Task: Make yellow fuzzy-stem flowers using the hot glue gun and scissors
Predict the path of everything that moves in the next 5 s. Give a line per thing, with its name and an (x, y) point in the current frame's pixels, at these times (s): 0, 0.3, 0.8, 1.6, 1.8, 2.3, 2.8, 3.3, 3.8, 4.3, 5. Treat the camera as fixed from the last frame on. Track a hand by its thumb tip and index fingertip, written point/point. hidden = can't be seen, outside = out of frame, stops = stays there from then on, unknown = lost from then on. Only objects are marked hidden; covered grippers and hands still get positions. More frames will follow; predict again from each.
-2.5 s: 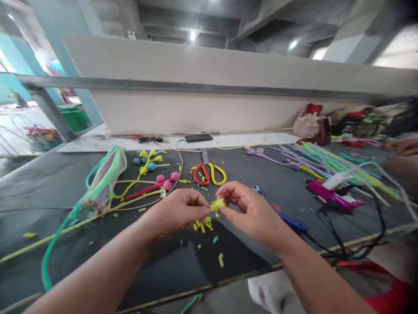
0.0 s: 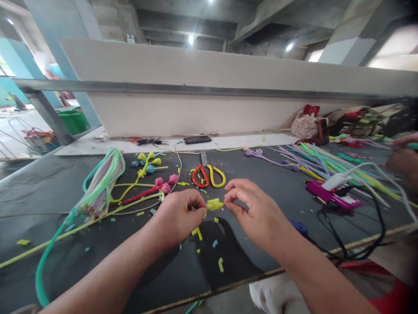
left hand: (205, 211)/(206, 215) (205, 211)/(206, 216) (206, 211)/(205, 217) (213, 210)/(205, 214) (213, 207)/(202, 214) (210, 203)/(199, 211) (209, 205)/(199, 211) (208, 206)/(200, 212) (213, 207)/(213, 203) (210, 210)/(210, 211) (210, 211)/(206, 212)
right hand: (230, 199)/(230, 207) (225, 203)/(222, 211) (224, 203)/(221, 211) (224, 205)/(220, 212) (222, 205)/(221, 214) (220, 197)/(216, 199) (208, 214)/(209, 203) (210, 204)/(210, 202) (212, 202)/(215, 200) (211, 206)/(214, 203) (212, 207)/(213, 204)

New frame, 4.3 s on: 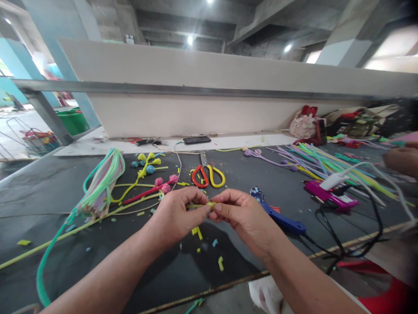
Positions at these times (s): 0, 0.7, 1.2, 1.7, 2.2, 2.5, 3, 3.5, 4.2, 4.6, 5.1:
yellow fuzzy-stem flower: (210, 205) (209, 207) (211, 206) (212, 209) (216, 205) (218, 209) (211, 218) (207, 217) (192, 185) (190, 183) (196, 186)
blue hot glue gun: (276, 215) (276, 215) (276, 215) (276, 215) (276, 215) (276, 215) (276, 215) (276, 215) (276, 215) (271, 214) (253, 194)
left hand: (211, 209)/(210, 210) (210, 211)/(206, 212) (209, 207)/(207, 214) (208, 209)/(205, 213) (214, 210)/(213, 211) (221, 218)/(213, 225) (214, 208)/(210, 226) (208, 211)/(203, 223) (191, 190)/(192, 199) (192, 188)/(190, 200) (199, 194)/(190, 203)
right hand: (211, 206)/(214, 203) (213, 206)/(213, 203) (213, 201)/(209, 202) (214, 204)/(214, 203) (219, 204)/(221, 204) (225, 210)/(226, 214) (219, 215)/(216, 223) (211, 216)/(207, 215) (270, 181)/(264, 178) (283, 224)/(268, 208) (244, 212)/(238, 204)

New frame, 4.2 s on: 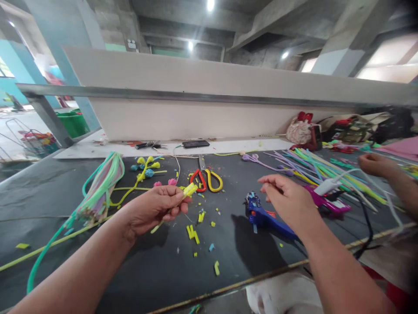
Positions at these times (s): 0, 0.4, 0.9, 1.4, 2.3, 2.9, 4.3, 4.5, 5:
blue hot glue gun: (267, 219) (265, 219) (246, 201) (232, 212) (233, 212) (227, 215) (236, 211) (234, 214) (240, 212)
left hand: (189, 195)/(189, 204) (189, 193)/(187, 205) (196, 199)/(188, 208) (193, 197)/(188, 206) (192, 197)/(189, 206) (191, 200)/(189, 208) (192, 197)/(191, 204) (191, 198)/(189, 203) (189, 199)/(189, 204)
right hand: (265, 187)/(259, 184) (278, 228)/(264, 212) (239, 217)/(234, 209) (220, 220)/(222, 220) (223, 218)/(225, 221) (219, 220)/(222, 228) (222, 215)/(225, 221) (220, 219)/(225, 226) (224, 217)/(225, 222)

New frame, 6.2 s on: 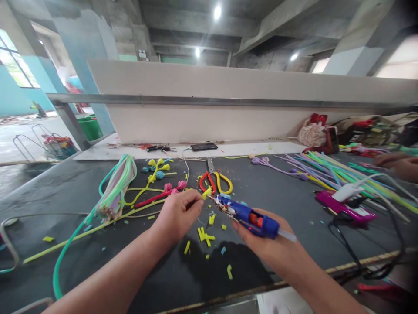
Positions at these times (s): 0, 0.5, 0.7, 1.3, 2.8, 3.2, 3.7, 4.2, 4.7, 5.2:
yellow fuzzy-stem flower: (206, 194) (204, 190) (204, 192) (206, 196) (196, 183) (196, 182) (207, 196) (215, 205) (220, 215) (222, 219)
blue hot glue gun: (248, 217) (257, 207) (264, 209) (248, 229) hidden (302, 241) stops
short yellow fuzzy-stem piece: hidden hidden hidden hidden hidden hidden (213, 221) (237, 201) (229, 216) (226, 218)
left hand: (202, 203)/(201, 210) (204, 198)/(200, 206) (204, 197)/(203, 205) (201, 202)/(200, 206) (197, 189)/(194, 196) (193, 189)/(193, 196) (204, 202)/(201, 210) (212, 211)/(207, 219) (210, 220)/(212, 226) (212, 224)/(212, 231)
right hand: (236, 221)/(240, 227) (247, 212)/(252, 216) (254, 219)/(259, 216) (249, 240)/(244, 232) unknown

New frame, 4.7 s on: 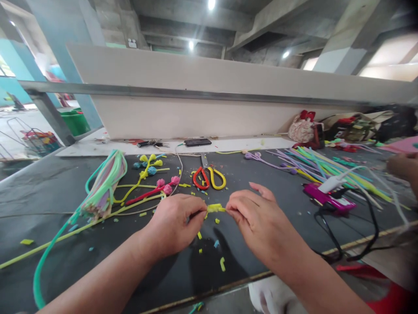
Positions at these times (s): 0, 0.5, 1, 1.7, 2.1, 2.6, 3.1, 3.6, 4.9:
yellow fuzzy-stem flower: (213, 208) (215, 213) (215, 214) (216, 217) (214, 212) (214, 212) (197, 185) (198, 187) (208, 207)
short yellow fuzzy-stem piece: hidden hidden hidden hidden hidden hidden hidden (203, 225) (213, 207)
left hand: (203, 214)/(205, 220) (205, 218)/(205, 225) (203, 220)/(206, 226) (202, 222)/(207, 228) (204, 216)/(207, 222) (206, 215)/(209, 222) (194, 193)/(191, 200) (194, 192)/(191, 199) (201, 211)/(205, 218)
right hand: (235, 206)/(229, 215) (229, 209)/(222, 218) (231, 210)/(225, 221) (232, 212)/(227, 223) (234, 207)/(228, 217) (223, 207)/(221, 212) (215, 210)/(213, 214) (216, 223)/(210, 228) (225, 205)/(219, 213)

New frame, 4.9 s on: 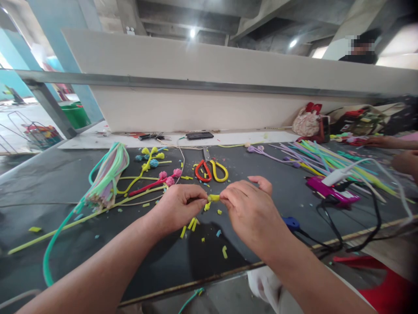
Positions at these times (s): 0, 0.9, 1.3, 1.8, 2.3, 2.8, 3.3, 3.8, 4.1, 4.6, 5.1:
short yellow fuzzy-stem piece: (217, 198) (223, 192) (219, 197) hidden hidden hidden hidden hidden hidden hidden hidden
left hand: (204, 201)/(208, 208) (206, 200)/(206, 206) (205, 201)/(205, 208) (205, 203)/(207, 210) (211, 203)/(205, 209) (209, 204)/(199, 209) (211, 204)/(202, 209) (208, 202)/(204, 212) (206, 199)/(203, 208) (206, 196)/(207, 204) (208, 197)/(210, 204)
right hand: (228, 196)/(222, 204) (232, 188)/(230, 198) (232, 194)/(226, 201) (230, 198)/(223, 204) (230, 201)/(222, 206) (222, 202)/(218, 207) (216, 201)/(216, 203) (215, 205)/(217, 206) (222, 193)/(219, 198) (222, 188)/(217, 190) (216, 196)/(218, 193)

